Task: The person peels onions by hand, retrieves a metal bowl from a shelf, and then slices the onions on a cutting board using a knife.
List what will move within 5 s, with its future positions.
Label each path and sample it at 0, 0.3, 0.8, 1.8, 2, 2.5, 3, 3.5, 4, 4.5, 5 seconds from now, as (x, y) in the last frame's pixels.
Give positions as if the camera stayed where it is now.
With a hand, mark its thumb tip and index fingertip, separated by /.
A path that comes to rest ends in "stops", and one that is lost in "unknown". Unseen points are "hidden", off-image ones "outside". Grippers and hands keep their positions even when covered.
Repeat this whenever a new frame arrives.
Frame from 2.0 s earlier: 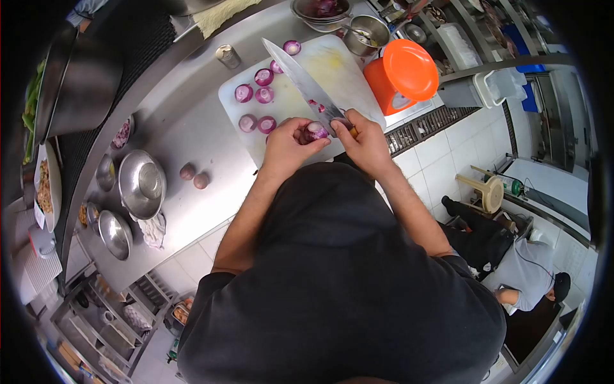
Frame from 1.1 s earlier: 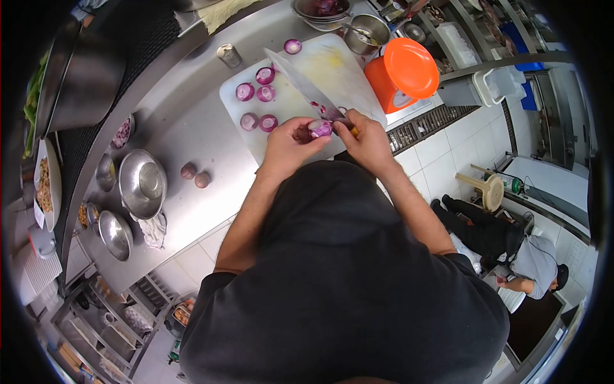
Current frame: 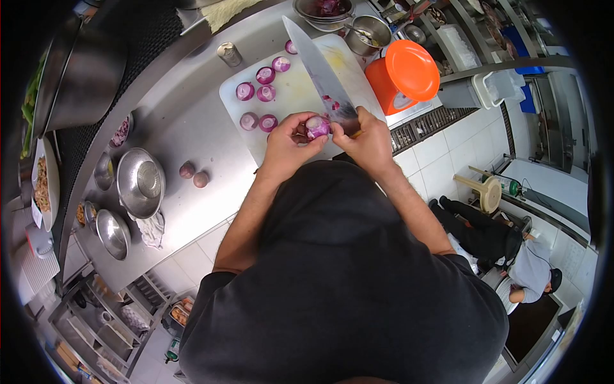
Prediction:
large chef's knife with yellow handle: (327, 84) (332, 83) (340, 82) (330, 89) (322, 96) (326, 93) (320, 102) (322, 103) (322, 101) (333, 88) (350, 95)
small red onion: (318, 127) (318, 127) (316, 126) (315, 124) (316, 124) (315, 124) (313, 128) (314, 132) (316, 134) (308, 140) (297, 141)
left hand: (324, 139)/(317, 117) (324, 141)/(321, 116) (318, 134)/(322, 114) (312, 123)/(313, 122) (312, 122)/(315, 121) (309, 124)/(315, 118) (311, 125)/(312, 115) (310, 132)/(317, 121) (319, 134)/(320, 120) (311, 148)/(315, 122) (283, 116)/(268, 104)
right hand: (331, 128)/(353, 127) (334, 128)/(356, 128) (340, 129)/(360, 131) (342, 124)/(353, 127) (336, 128)/(347, 128) (341, 127)/(351, 128) (337, 132)/(346, 127) (328, 135)/(344, 126) (329, 135)/(337, 132) (338, 117)/(354, 118) (364, 124)/(369, 125)

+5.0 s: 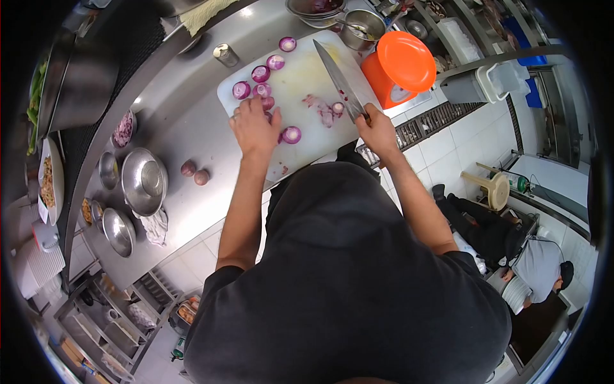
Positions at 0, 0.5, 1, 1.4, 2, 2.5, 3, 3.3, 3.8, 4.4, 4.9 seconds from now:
large chef's knife with yellow handle: (343, 88) (364, 118) (340, 135) (340, 135) (378, 38) (379, 87) (356, 110) (356, 106) (356, 104) (355, 107) (363, 109)
small red onion: (201, 177) (201, 177) (201, 177) (201, 177) (201, 177) (201, 177) (201, 177) (200, 182) (198, 190) (328, 113) (334, 108)
left hand: (276, 112)/(262, 101) (282, 106)/(276, 101) (336, 105)/(321, 77) (329, 99)/(324, 80) outside outside (265, 120)/(257, 109) (207, 173)/(192, 169) (202, 188)/(188, 186) (336, 119)/(321, 99) (344, 115)/(330, 103)
right hand: (359, 117)/(365, 118) (378, 141)/(376, 146) (350, 142)/(355, 146) (346, 142)/(352, 143) (386, 57)/(390, 61) (402, 118)/(410, 118) (370, 136)/(375, 132) (367, 127)/(374, 125) (367, 125)/(375, 122) (378, 129)/(378, 118) (392, 130)/(392, 120)

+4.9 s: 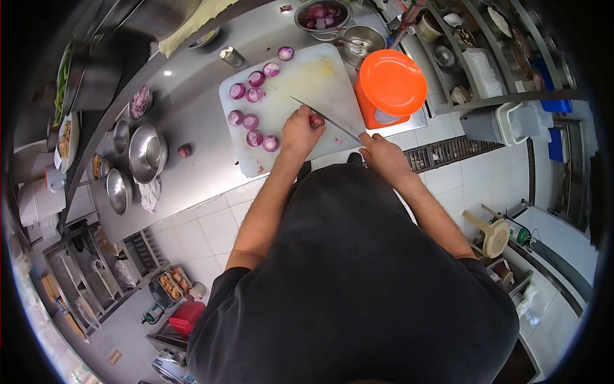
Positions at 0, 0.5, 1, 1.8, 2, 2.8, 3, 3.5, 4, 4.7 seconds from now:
large chef's knife with yellow handle: (338, 126) (338, 129) (331, 123) (329, 125) (328, 125) (327, 122) (328, 127) (329, 128) (323, 126) (324, 127)
right hand: (364, 151)/(366, 141) (366, 159)/(369, 149) (355, 150)/(357, 143) (350, 149)/(349, 141) (351, 150)/(348, 141) (350, 152)/(354, 143) (355, 156)/(357, 146) (354, 157)/(357, 147) (341, 151)/(343, 142) (339, 151)/(344, 142)

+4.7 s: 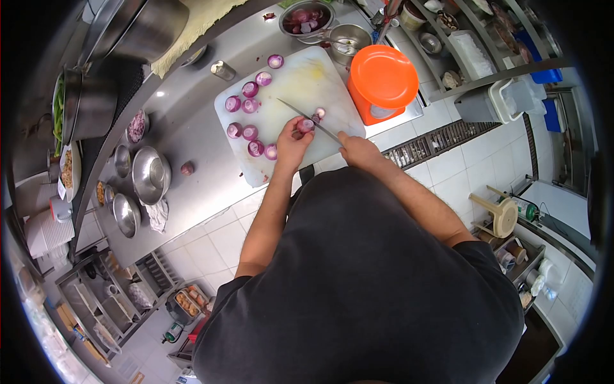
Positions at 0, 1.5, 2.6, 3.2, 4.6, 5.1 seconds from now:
large chef's knife with yellow handle: (322, 129) (314, 98) (318, 93) stops
small red onion: (305, 126) (311, 126) (317, 127) stops
left hand: (313, 133)/(304, 118) (299, 129)/(312, 120) (309, 133)/(323, 112) (309, 137)/(326, 115) (311, 140)/(323, 110) (312, 142)/(323, 113)
right hand: (340, 151)/(344, 142) (328, 134)/(349, 128) (325, 133)/(350, 124) (328, 132)/(341, 128) (328, 136)/(346, 131) (331, 138)/(339, 135)

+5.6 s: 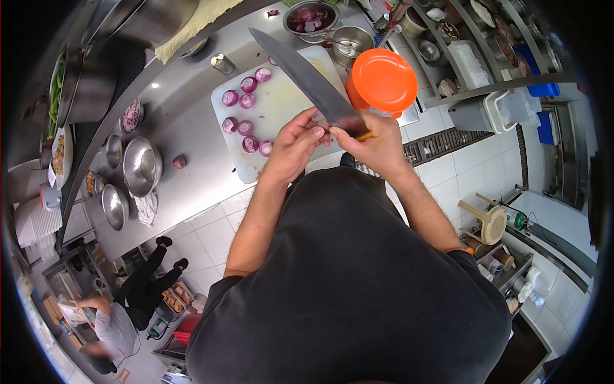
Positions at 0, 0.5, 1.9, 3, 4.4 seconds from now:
large chef's knife with yellow handle: (323, 94) (333, 84) (327, 90) (330, 79) (325, 95)
left hand: (318, 131)/(325, 108) (308, 125)/(326, 111) (313, 128)/(323, 107) (312, 125)/(323, 100) (307, 120)/(320, 116)

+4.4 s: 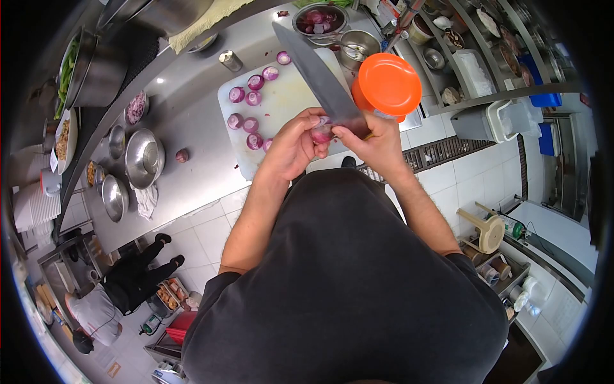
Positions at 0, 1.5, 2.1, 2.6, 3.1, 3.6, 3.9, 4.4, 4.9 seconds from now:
large chef's knife with yellow handle: (332, 94) (317, 96) (318, 89) (317, 98) (326, 85) (316, 95) (303, 97) (294, 98) (294, 98)
small red onion: (321, 131) (306, 118) (314, 119) (308, 119) (309, 117) (302, 126) (293, 126) (294, 129) (298, 129)
left hand: (313, 117)/(327, 115) (290, 104)/(309, 102) (300, 108)/(319, 103) (292, 102)/(312, 103) (289, 107)/(317, 102) (286, 119)/(310, 108) (282, 114)/(300, 105) (280, 112)/(302, 104) (284, 114)/(306, 111)
right hand: (333, 133)/(350, 132) (329, 136)/(352, 133) (323, 128)/(352, 129) (323, 138)/(344, 136) (332, 126)/(360, 132) (330, 137)/(363, 137) (320, 142)/(354, 135) (313, 143)/(345, 132) (312, 142)/(349, 133)

